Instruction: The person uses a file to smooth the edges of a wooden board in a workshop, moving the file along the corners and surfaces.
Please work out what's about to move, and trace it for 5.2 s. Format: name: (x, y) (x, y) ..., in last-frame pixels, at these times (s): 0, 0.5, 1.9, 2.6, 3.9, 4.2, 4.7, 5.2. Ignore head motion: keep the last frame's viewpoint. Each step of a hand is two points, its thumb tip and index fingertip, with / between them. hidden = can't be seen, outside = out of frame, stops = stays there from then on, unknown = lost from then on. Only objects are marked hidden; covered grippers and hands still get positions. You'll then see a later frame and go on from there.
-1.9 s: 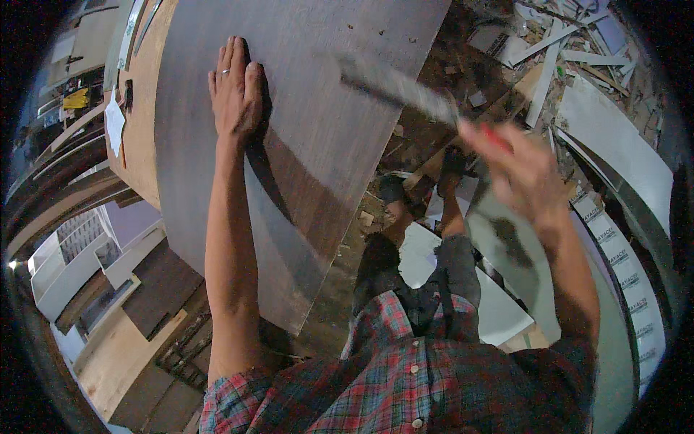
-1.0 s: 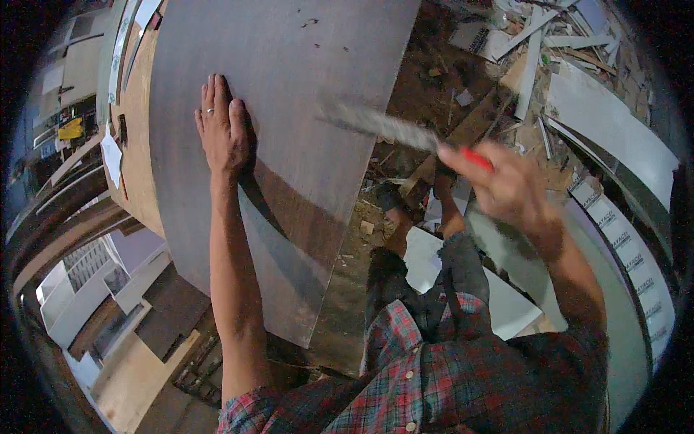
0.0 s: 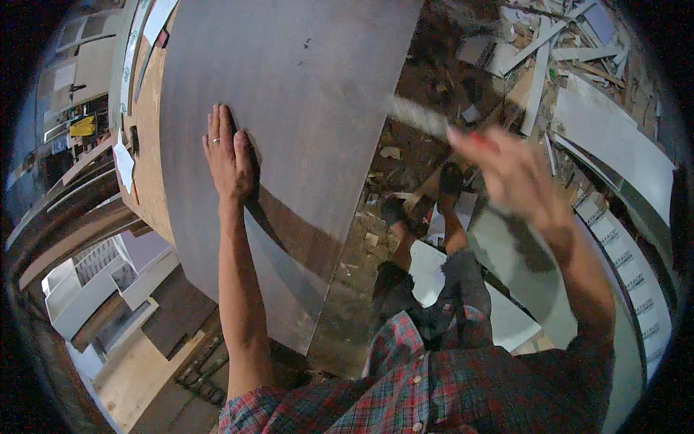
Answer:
metal file with red handle: (432, 123) (426, 34) outside (466, 30) outside outside outside outside
right hand: (489, 159)/(451, 132) (491, 79)/(460, 53) (485, 5)/outside (535, 59)/(506, 34) outside (549, 53)/(542, 34) (555, 26)/(543, 0) (554, 19)/outside

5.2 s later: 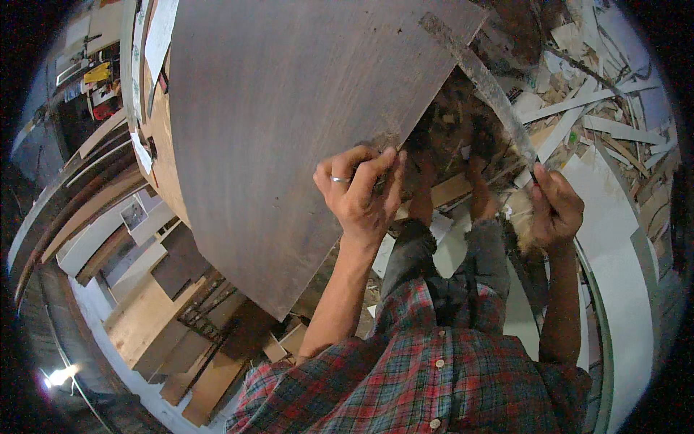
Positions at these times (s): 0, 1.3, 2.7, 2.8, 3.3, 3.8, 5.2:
metal file with red handle: (500, 103) (508, 130) (459, 136) (438, 70) (431, 56) (434, 49) (478, 70)
left hand: (397, 158)/(386, 158) (412, 142)/(370, 38) (302, 4)/outside (297, 4)/outside (291, 6)/outside (287, 15)/outside (281, 16)/outside
right hand: (533, 187)/(534, 162) (545, 194)/(542, 175) (524, 198)/(501, 172) (510, 133)/(482, 103) (518, 122)/(480, 89) (518, 109)/(480, 76) (556, 118)/(523, 88)

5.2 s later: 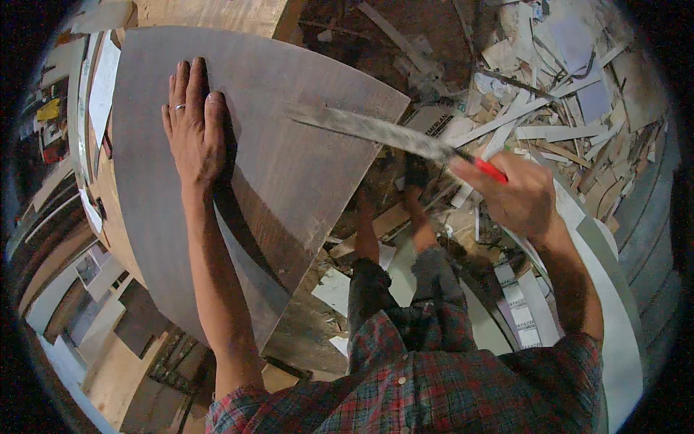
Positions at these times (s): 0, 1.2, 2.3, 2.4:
metal file with red handle: (403, 138) (408, 144) (509, 155) (514, 172)
left hand: (213, 92)/(198, 58) (212, 92)/(198, 58) (375, 135)/(362, 110) (380, 130)/(367, 108)
right hand: (482, 171)/(447, 155) (473, 185)/(451, 163) (519, 212)/(521, 193) (521, 223)/(524, 205)

